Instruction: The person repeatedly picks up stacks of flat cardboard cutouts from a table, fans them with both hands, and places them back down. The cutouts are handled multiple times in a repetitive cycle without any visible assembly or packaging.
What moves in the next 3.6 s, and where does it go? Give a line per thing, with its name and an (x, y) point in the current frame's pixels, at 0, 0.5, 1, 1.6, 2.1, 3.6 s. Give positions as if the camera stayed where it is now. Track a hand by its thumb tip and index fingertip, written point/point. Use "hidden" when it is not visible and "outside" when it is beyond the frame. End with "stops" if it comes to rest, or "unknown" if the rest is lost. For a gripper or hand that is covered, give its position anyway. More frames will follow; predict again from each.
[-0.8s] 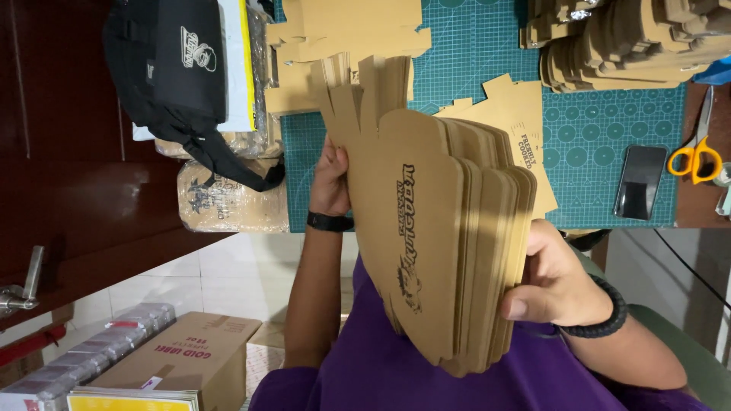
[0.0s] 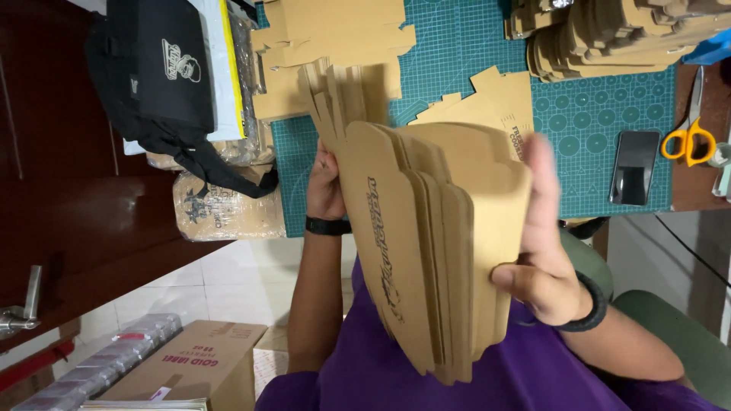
stack of brown printed cardboard cutouts: (417, 223) (435, 208) (419, 209) (409, 217) (410, 216) (416, 196)
left hand: (330, 160)/(334, 126) (336, 153)/(339, 124) (334, 152)/(338, 122) (336, 152)/(344, 124) (337, 150)/(347, 125) (292, 162)/(299, 141)
right hand: (496, 281)/(528, 158) (546, 273)/(494, 217) (501, 309)/(466, 251) (500, 322)/(460, 258) (497, 316)/(467, 267) (466, 230)/(453, 202)

